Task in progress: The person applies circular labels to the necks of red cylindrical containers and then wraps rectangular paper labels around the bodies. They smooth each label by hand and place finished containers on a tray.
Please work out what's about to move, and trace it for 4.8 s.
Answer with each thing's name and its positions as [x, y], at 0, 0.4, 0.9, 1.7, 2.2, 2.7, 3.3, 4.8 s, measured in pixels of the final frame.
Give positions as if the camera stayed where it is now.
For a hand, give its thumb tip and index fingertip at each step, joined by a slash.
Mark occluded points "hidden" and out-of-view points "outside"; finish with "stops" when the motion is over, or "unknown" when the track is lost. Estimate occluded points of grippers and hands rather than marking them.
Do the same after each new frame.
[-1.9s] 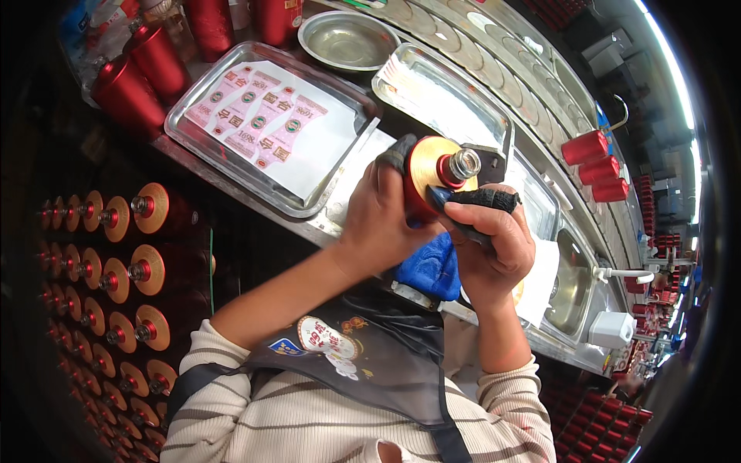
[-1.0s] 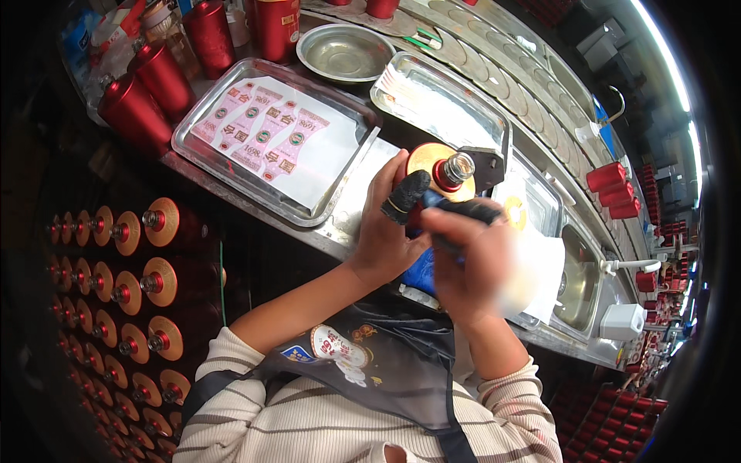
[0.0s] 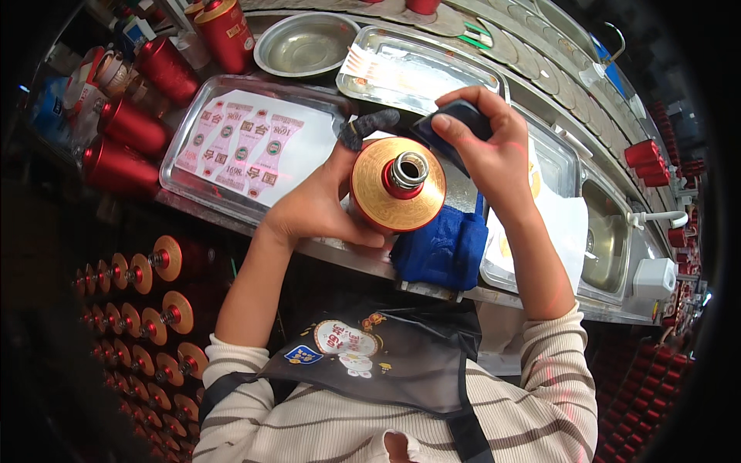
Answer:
red bottle with gold shoulder: [396, 188] [399, 188] [400, 185] [403, 181] [400, 184] [393, 184] [382, 199] [401, 191]
dark blue scraper: [452, 130] [454, 121] [462, 220] [437, 229] [452, 213] [453, 225] [436, 244] [402, 256]
left hand: [388, 246]/[387, 135] [413, 239]/[375, 141] [415, 233]/[382, 143] [421, 225]/[380, 144] [420, 224]/[375, 151] [411, 239]/[412, 212] [387, 245]/[363, 180] [423, 215]/[379, 167]
right hand: [438, 124]/[442, 108] [437, 109]/[438, 91] [467, 238]/[468, 222] [434, 232]/[429, 217] [449, 217]/[452, 203] [438, 176]/[408, 146] [424, 187]/[403, 157] [438, 251]/[412, 244]

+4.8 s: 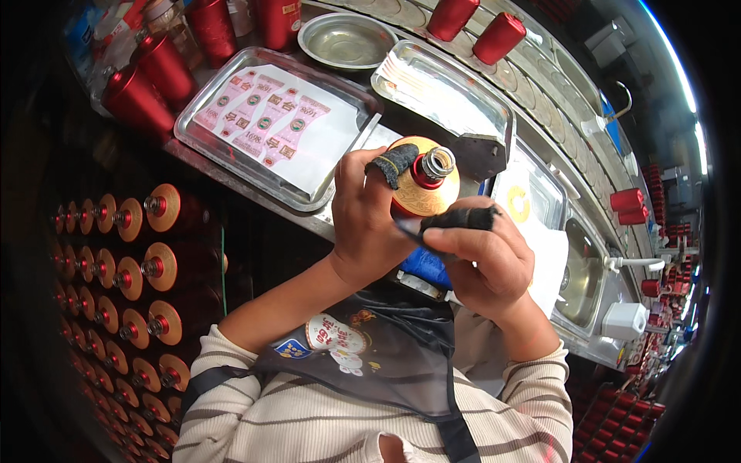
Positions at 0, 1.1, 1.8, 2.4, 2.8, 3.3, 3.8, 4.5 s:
red bottle with gold shoulder: [419, 182] [411, 202] [434, 177] [417, 172] [441, 197] [448, 233] [455, 233] [469, 243]
dark blue scraper: [419, 234] [430, 132] [439, 233] [443, 202] [496, 300] [467, 312] [482, 310] [487, 320]
left hand: [432, 209]/[407, 155] [420, 241]/[384, 143] [451, 221]/[414, 153] [439, 218]/[409, 153] [490, 202]/[449, 132] [487, 221]/[444, 173] [350, 130]/[350, 113] [313, 115]/[317, 92]
right hand: [448, 237]/[434, 221] [423, 138]/[415, 110] [444, 245]/[434, 231] [443, 223]/[446, 204] [490, 264]/[486, 251] [450, 277]/[466, 231] [479, 269]/[488, 234] [491, 270]/[484, 255]

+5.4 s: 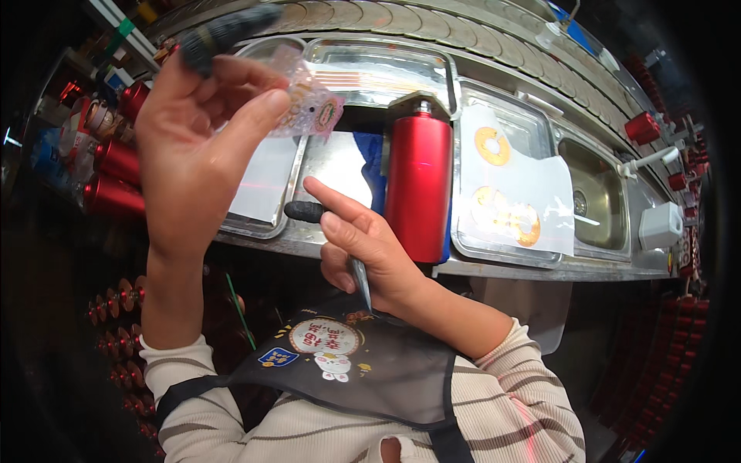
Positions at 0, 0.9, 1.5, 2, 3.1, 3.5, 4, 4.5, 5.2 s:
dark blue scraper: [361, 281] [448, 312] [467, 274] [461, 206] hidden hidden [458, 253] stops
translucent label with gold characters: [301, 102] [377, 225] [432, 219] [419, 173] [421, 184] [422, 191] [418, 192] [433, 194] [427, 195]
left hand: [275, 94]/[261, 58] [365, 248]/[308, 158] [388, 275]/[360, 212] [388, 279]/[366, 235] [408, 251]/[389, 169] [411, 248]/[412, 183] [413, 281]/[393, 172] [418, 251]/[388, 158] [419, 251]/[413, 170]
right hand: [322, 212]/[305, 187] [445, 223]/[391, 214] [469, 207]/[457, 176] [427, 149]/[429, 105] [429, 246]/[442, 182] [421, 237]/[424, 166] [419, 210]/[429, 138] [425, 236]/[430, 166] [421, 216]/[428, 140]

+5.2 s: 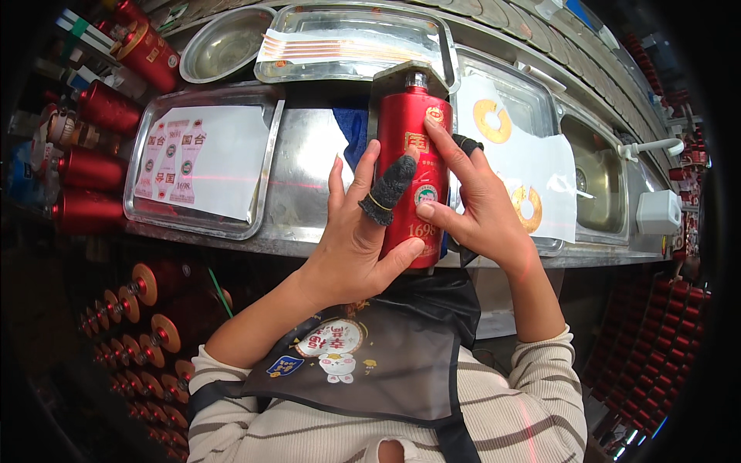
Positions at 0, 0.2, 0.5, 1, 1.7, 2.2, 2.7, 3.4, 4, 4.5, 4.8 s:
dark blue scraper: [465, 255] [470, 252] [475, 248] hidden hidden hidden hidden hidden hidden [461, 273] [460, 274]
left hand: [418, 249]/[413, 164] [419, 254]/[413, 167] [417, 258]/[403, 153] [406, 269]/[370, 150] [414, 248]/[400, 148] [414, 247]/[404, 153] [413, 251]/[408, 154] [414, 247]/[407, 156] [406, 237]/[396, 148] [405, 226]/[400, 138] [406, 226]/[400, 134]
right hand: [420, 211]/[429, 124] [421, 221]/[428, 127] [421, 226]/[432, 121] [416, 244]/[433, 164] [418, 232]/[435, 149] [422, 227]/[434, 148] [419, 216]/[430, 136] [420, 220]/[432, 135] [421, 231]/[434, 150] [425, 213]/[435, 141] [421, 211]/[433, 138]

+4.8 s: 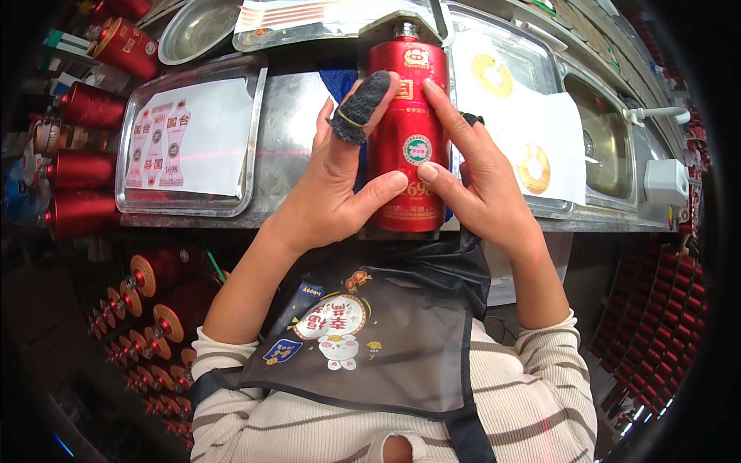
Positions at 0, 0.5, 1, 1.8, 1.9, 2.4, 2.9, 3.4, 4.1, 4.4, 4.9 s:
red bottle with gold shoulder: [409, 134] [408, 133] [407, 133] [408, 127] [401, 129] [397, 130] [394, 127] [410, 132] [407, 139] stops
dark blue scraper: [468, 238] [466, 238] [475, 221] [502, 129] [483, 141] [463, 94] [409, 126] [484, 108] [430, 128] [452, 215] [484, 198]
translucent label with gold characters: [417, 138] [417, 137] [419, 138] [416, 134] [407, 135] [407, 135] [395, 108] [418, 136] [415, 140] stops
left hand: [405, 188]/[391, 87] [405, 203]/[388, 100] [409, 207]/[390, 102] [413, 206]/[371, 95] [412, 208]/[367, 97] [421, 213]/[372, 96] [398, 199]/[344, 100] [404, 184]/[368, 104] [402, 230]/[394, 205] [391, 205]/[376, 167] [404, 230]/[373, 143]
right hand: [421, 171]/[429, 91] [419, 171]/[428, 90] [420, 162]/[425, 78] [513, 110]/[498, 95] [479, 141]/[488, 101] [449, 77]/[453, 51] [423, 162]/[393, 146] [474, 87]/[488, 81] [439, 144]/[430, 127] [443, 210]/[462, 198] [470, 188]/[484, 181]

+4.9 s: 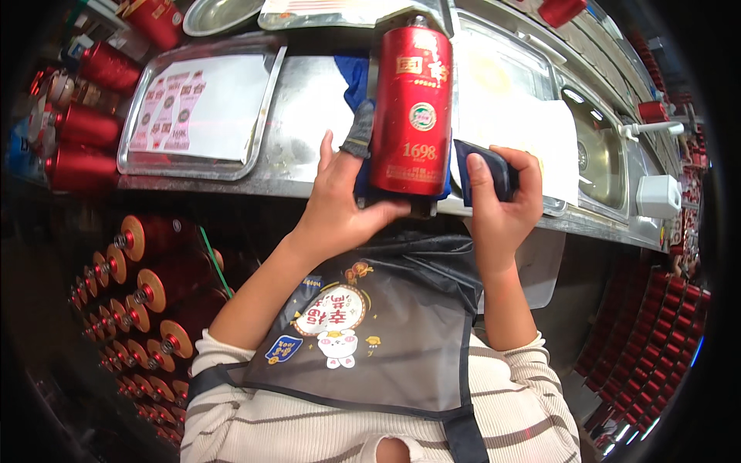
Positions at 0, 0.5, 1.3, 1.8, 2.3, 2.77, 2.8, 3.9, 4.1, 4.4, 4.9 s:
dark blue scraper: [482, 171] [401, 180] [435, 130] [492, 83] [436, 218] [459, 181] [476, 176] [522, 96] [505, 71] [522, 9] hidden
thin gold label strip: hidden hidden hidden hidden hidden hidden hidden outside outside outside [440, 172]
left hand: [402, 204]/[379, 115] [414, 183]/[387, 110] [418, 196]/[376, 112] [409, 194]/[378, 115] [410, 214]/[388, 147] [401, 209]/[391, 147] [395, 200]/[382, 136] outside outside unknown
right hand: [468, 161]/[482, 155] [413, 206]/[401, 187] [429, 126]/[438, 109] [478, 61]/[487, 68] [437, 204]/[445, 188] [454, 172]/[463, 173] [461, 172]/[470, 172] [504, 50]/[512, 75] [477, 10]/[473, 10] outside [500, 188]/[501, 201]

